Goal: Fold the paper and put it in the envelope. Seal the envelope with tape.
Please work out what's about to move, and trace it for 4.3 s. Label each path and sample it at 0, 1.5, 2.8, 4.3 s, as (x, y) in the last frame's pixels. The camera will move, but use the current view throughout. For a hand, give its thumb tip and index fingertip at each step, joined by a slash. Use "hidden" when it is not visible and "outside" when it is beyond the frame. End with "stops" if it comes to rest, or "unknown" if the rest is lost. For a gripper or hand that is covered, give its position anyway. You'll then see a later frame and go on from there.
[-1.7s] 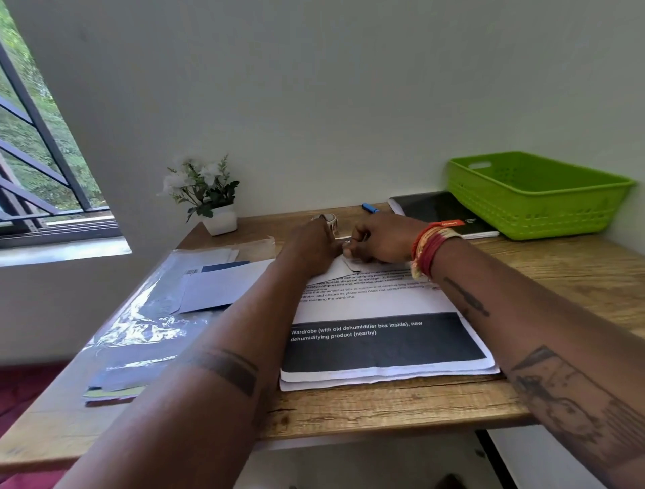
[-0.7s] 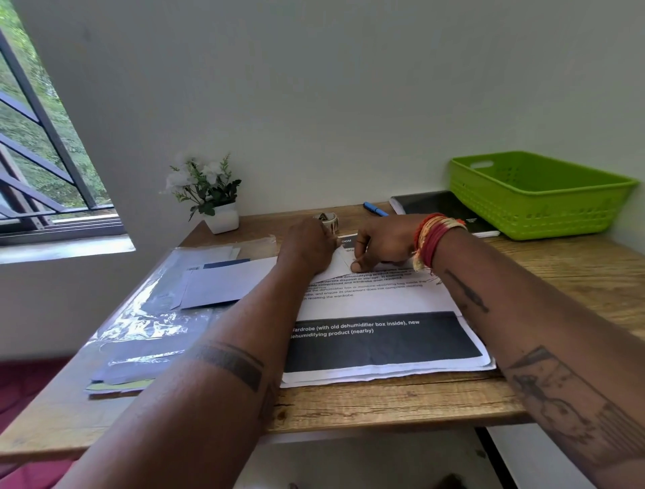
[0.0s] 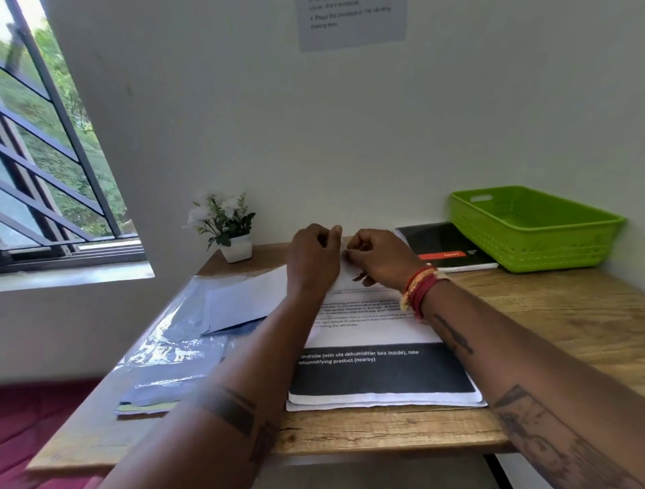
white envelope: (277, 292) (292, 295) (340, 303) (347, 295)
roll of patterned tape: (334, 255) (334, 255) (334, 255) (363, 253)
left hand: (337, 227)/(332, 240) (275, 286)/(270, 295) (333, 303)/(324, 280) (365, 259)/(367, 258)
right hand: (345, 250)/(348, 256) (362, 297)/(324, 277) (359, 293)/(374, 267) (366, 256)/(369, 243)

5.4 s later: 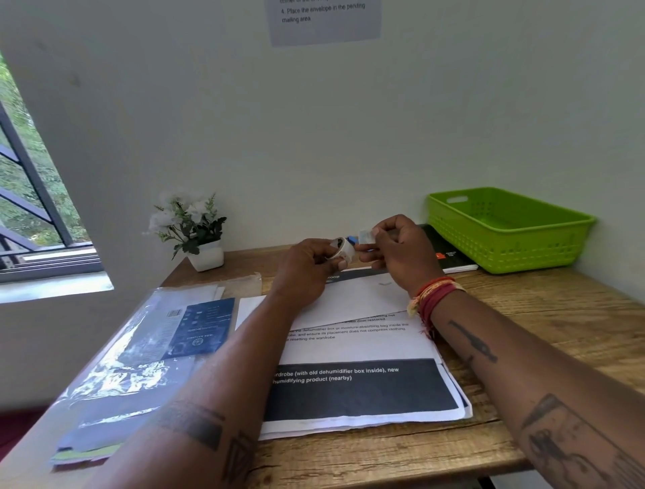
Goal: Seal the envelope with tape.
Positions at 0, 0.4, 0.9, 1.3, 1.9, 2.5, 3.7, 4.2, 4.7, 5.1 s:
roll of patterned tape: (343, 251) (304, 258) (296, 261) (289, 264) stops
small teal stamp sticker: (366, 239) (359, 241) (356, 245) (348, 253) (391, 283) stops
left hand: (345, 262)/(347, 253) (300, 268)/(306, 260) (312, 242)/(309, 251) (344, 249)/(342, 263) (372, 283)/(372, 280) (377, 288)/(377, 281) (365, 280)/(384, 278) (357, 284)/(390, 289) (365, 283)/(383, 275) (359, 286)/(388, 289)
right hand: (376, 229)/(375, 232) (370, 235)/(367, 237) (362, 241)/(361, 241) (350, 247)/(350, 254) (393, 275)/(393, 277) (381, 278)/(384, 279) (387, 283)/(401, 279) (383, 278)/(406, 276) (388, 282)/(410, 284) (384, 278)/(407, 275)

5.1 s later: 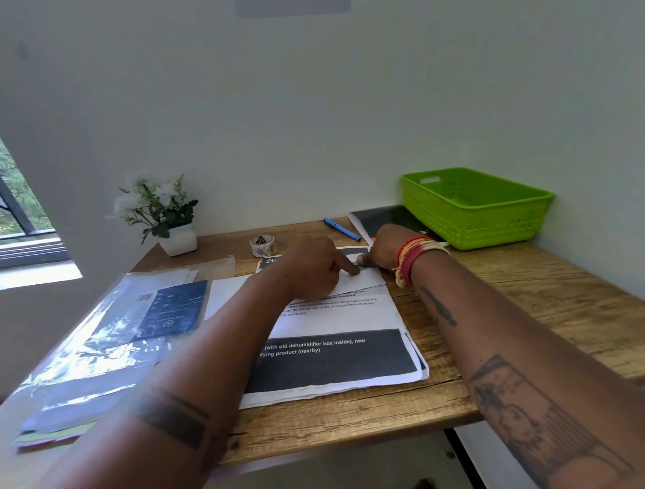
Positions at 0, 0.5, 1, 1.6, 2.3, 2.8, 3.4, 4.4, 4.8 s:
white envelope: (296, 286) (297, 287) (296, 286) (297, 286) (288, 264) (291, 263) (321, 226) (333, 208) (352, 191)
small teal stamp sticker: (361, 263) (360, 264) (360, 265) (359, 264) (356, 236) (358, 232) (386, 201) (397, 183) (415, 154)
left hand: (330, 265)/(360, 267) (334, 258)/(355, 256) (335, 260)/(354, 257) (336, 261)/(321, 254) (316, 220)/(319, 220) (316, 218)/(320, 217) (254, 209)/(211, 202) (260, 209)/(268, 219) (283, 214)/(284, 217)
right hand: (356, 257)/(379, 254) (353, 262)/(383, 260) (357, 262)/(380, 266) (360, 248)/(373, 264) (348, 234)/(352, 238) (350, 226)/(350, 231) (378, 206)/(378, 205) (392, 199)/(393, 198) (402, 184)/(402, 185)

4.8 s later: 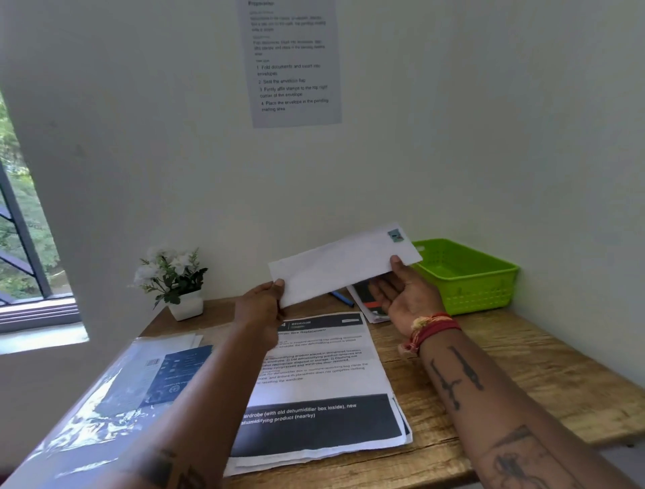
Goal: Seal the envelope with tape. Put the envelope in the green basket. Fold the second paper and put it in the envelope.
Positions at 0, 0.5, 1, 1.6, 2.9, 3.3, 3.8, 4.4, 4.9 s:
white envelope: (345, 263) (428, 250) (473, 271) (469, 274) stops
small teal stamp sticker: (395, 235) (454, 214) hidden hidden hidden hidden hidden hidden hidden
printed sheet about wardrobe dehumidifier: (314, 376) (314, 376) (314, 376) (314, 376) (305, 353) (283, 337) (282, 360) (273, 359) (273, 358)
left hand: (284, 284)/(285, 286) (399, 283)/(401, 287) (451, 271)/(460, 284) (359, 303)/(364, 312) (280, 303)/(265, 290) (332, 327)/(322, 314) (316, 322)/(324, 329) (296, 329)/(299, 301) (314, 338)/(322, 322)
right hand: (386, 260)/(386, 261) (434, 252)/(438, 265) (493, 267)/(495, 270) (388, 286)/(390, 293) (352, 284)/(352, 286) (347, 305)/(347, 309) (336, 286)/(327, 314) (325, 339)/(322, 338) (325, 337)/(329, 332)

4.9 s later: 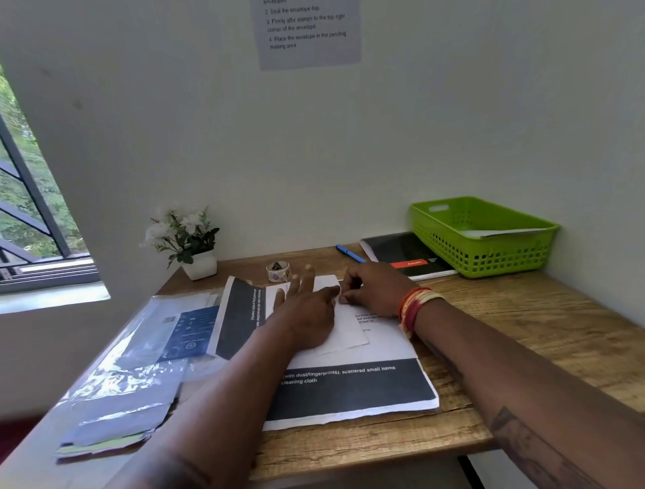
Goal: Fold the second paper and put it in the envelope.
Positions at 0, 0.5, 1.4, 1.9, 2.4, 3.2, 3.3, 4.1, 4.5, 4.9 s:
printed sheet about wardrobe dehumidifier: (288, 318) (288, 318) (283, 316) (284, 316) (285, 316) (286, 316) (287, 317) (306, 319) (318, 314) (298, 322)
left hand: (330, 298)/(339, 283) (329, 299)/(334, 284) (330, 300)/(331, 280) (329, 300)/(330, 280) (329, 300)/(329, 280) (329, 298)/(322, 272) (332, 299)/(324, 270) (326, 302)/(327, 291) (342, 298)/(340, 292) (310, 259)/(312, 287)
right hand: (341, 297)/(346, 293) (345, 312)/(352, 294) (344, 298)/(349, 297) (343, 285)/(334, 286) (344, 283)/(332, 278) (328, 280)/(340, 282) (329, 278)/(336, 279) (341, 258)/(343, 250) (347, 251)/(347, 245) (326, 291)/(319, 278)

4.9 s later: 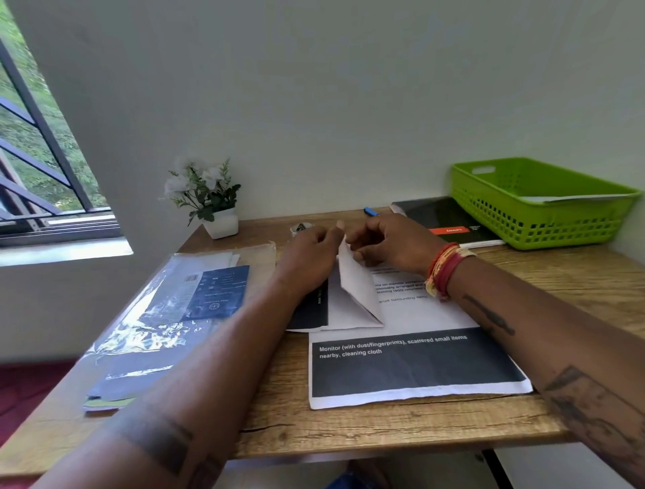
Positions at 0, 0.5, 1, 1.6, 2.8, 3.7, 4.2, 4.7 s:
printed sheet about wardrobe dehumidifier: (333, 289) (332, 289) (332, 288) (334, 287) (333, 288) (336, 289) (346, 298) (352, 296)
left hand: (343, 220)/(342, 252) (333, 267)/(341, 249) (332, 267)/(339, 244) (351, 263)/(340, 244) (351, 264)/(341, 244) (355, 265)/(341, 246) (362, 265)/(354, 249) (366, 273)/(363, 248)
right hand: (357, 257)/(349, 242) (354, 269)/(344, 258) (354, 262)/(354, 256) (361, 269)/(375, 263) (375, 270)/(364, 269) (369, 242)/(366, 241) (372, 240)/(370, 244) (381, 220)/(383, 225)

